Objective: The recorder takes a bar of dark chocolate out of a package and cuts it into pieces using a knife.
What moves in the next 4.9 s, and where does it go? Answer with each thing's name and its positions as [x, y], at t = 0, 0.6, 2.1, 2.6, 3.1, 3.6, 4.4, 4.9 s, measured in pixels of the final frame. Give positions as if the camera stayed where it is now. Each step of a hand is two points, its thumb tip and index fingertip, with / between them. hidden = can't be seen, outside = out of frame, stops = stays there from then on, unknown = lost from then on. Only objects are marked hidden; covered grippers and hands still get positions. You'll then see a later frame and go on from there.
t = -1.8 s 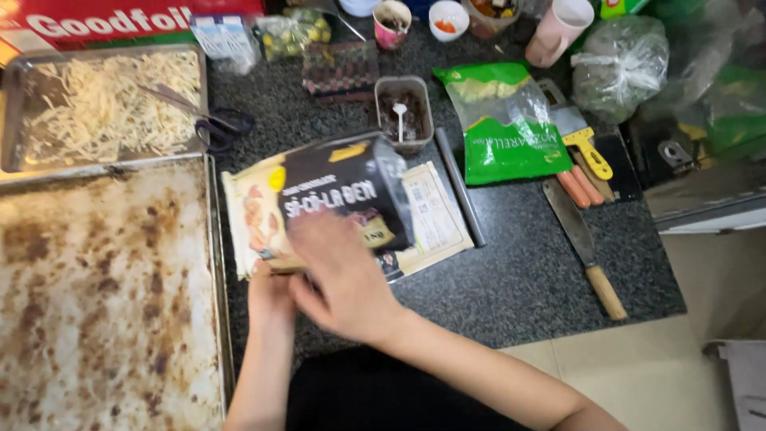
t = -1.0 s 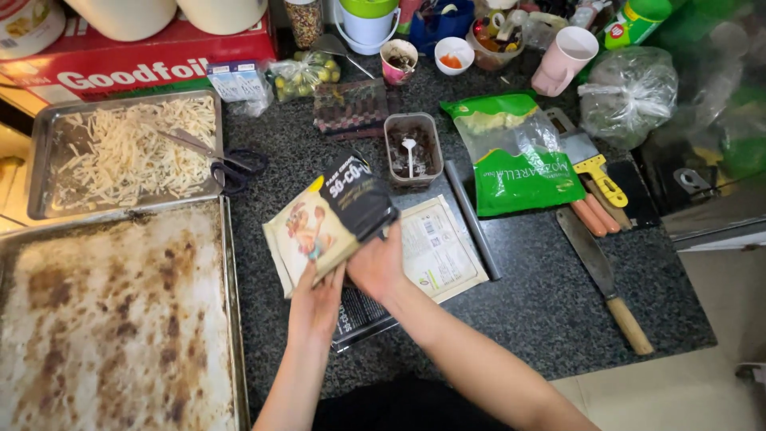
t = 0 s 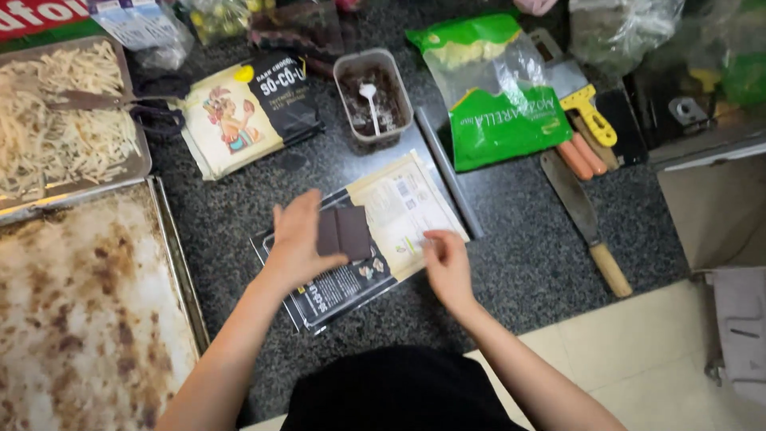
dark chocolate bar: [342, 232] [365, 257] [360, 262] [356, 266] [358, 269] [346, 271] stops
flat empty chocolate wrapper: [359, 239] [375, 254] [354, 251] stops
knife with light wooden handle: [585, 223] [585, 223] [585, 223] [579, 220] [508, 271] [387, 278] [387, 272] [385, 270]
left hand: [347, 251]/[307, 188] [372, 297]/[347, 216] [375, 302]/[334, 231] [368, 314]/[319, 250] [370, 313]/[319, 255] [360, 286]/[300, 243] [318, 210]/[293, 177] [341, 172]/[319, 149]
right hand: [432, 248]/[430, 237] [415, 271]/[428, 244] [508, 257]/[515, 244] [574, 242]/[595, 223] [495, 290]/[499, 285] [409, 302]/[402, 278] [406, 305]/[399, 280] [404, 306]/[396, 277]

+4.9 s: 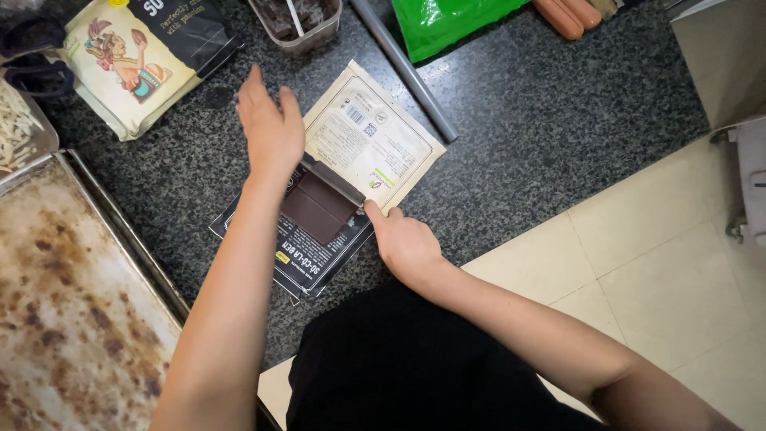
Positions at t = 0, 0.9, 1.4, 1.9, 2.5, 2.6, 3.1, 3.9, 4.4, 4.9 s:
left hand: [285, 90]/[252, 66] [292, 94]/[269, 76] [296, 93]/[278, 69] [298, 91]/[279, 67] [299, 91]/[279, 65] [299, 91]/[281, 65] [304, 91]/[281, 65] [335, 175]/[281, 73] [331, 181]/[316, 70] [331, 155]/[266, 77]

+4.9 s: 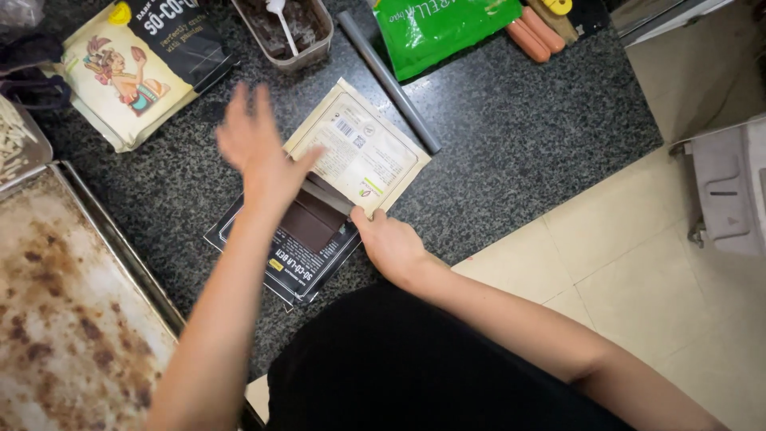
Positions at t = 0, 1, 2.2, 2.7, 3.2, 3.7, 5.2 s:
knife with light wooden handle: [340, 204] [495, 142] hidden hidden hidden hidden hidden
left hand: [324, 166]/[262, 94] [383, 227]/[361, 202] outside outside outside outside outside
right hand: [371, 235]/[362, 211] [525, 174]/[543, 145] outside outside outside outside outside

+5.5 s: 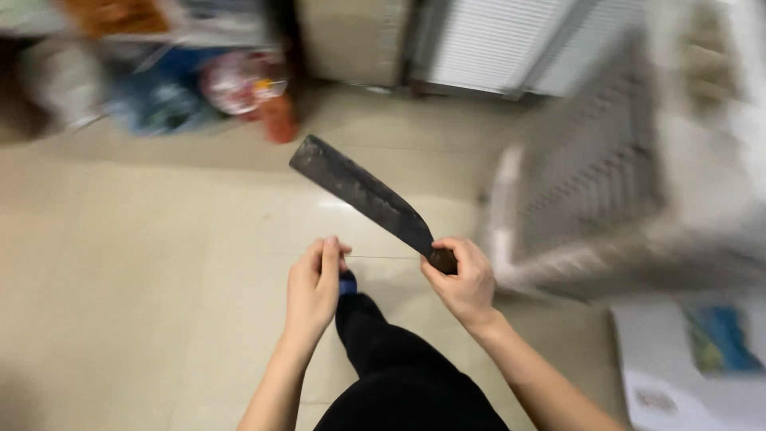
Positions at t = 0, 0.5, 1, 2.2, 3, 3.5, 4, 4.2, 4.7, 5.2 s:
long black cleaver: [373, 204] outside outside outside outside outside outside outside outside outside
left hand: [333, 241]/[348, 253] [26, 247]/[50, 254] outside outside outside outside outside outside outside outside
right hand: [425, 256]/[438, 245] [149, 236]/[137, 222] outside outside outside outside outside outside outside outside

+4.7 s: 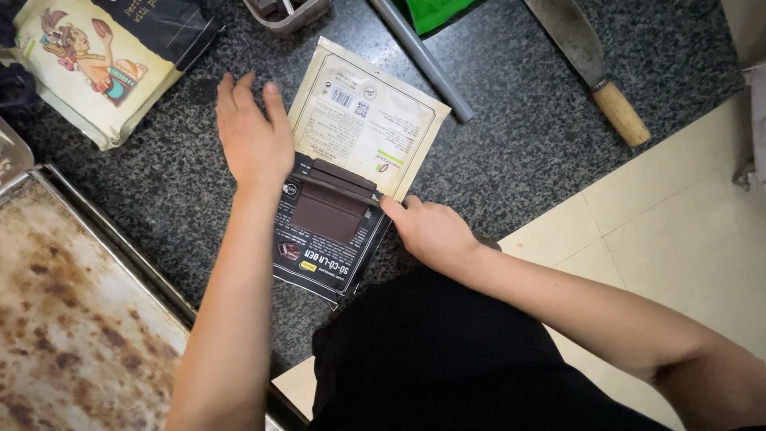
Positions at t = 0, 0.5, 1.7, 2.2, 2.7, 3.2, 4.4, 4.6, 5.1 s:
left hand: [273, 86]/[251, 74] [274, 92]/[250, 77] [349, 190]/[310, 74] [346, 188]/[315, 77] [281, 98]/[245, 79] [271, 100]/[258, 98] [278, 105]/[245, 84] [281, 106]/[245, 84] [351, 196]/[326, 88]

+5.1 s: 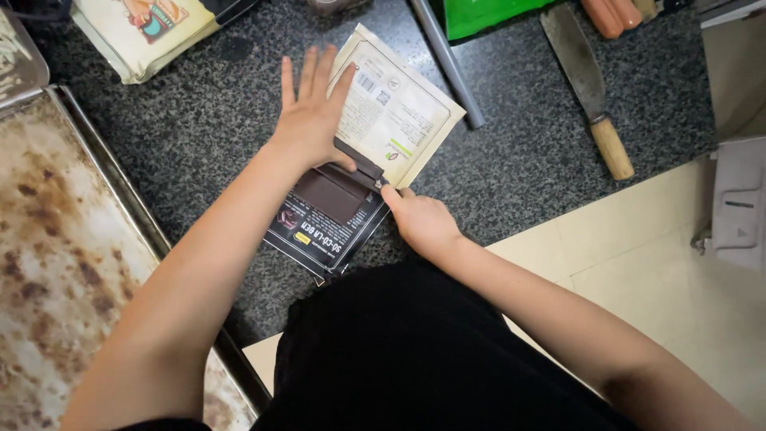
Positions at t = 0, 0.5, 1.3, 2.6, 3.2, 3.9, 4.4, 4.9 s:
long black cleaver: [358, 181] [355, 182] [354, 184] [348, 185] stops
left hand: [351, 172]/[347, 62] [353, 172]/[351, 63] [274, 67]/[262, 57] [289, 74]/[267, 57] [347, 153]/[320, 61] [353, 162]/[333, 63] [295, 77]/[274, 59] [294, 81]/[276, 64]
right hand: [401, 211]/[390, 192] [401, 213]/[390, 191] [398, 218]/[386, 196] [396, 216]/[384, 198] [391, 214]/[378, 191] [394, 219]/[380, 192] [391, 227]/[380, 206] [391, 223]/[381, 204]

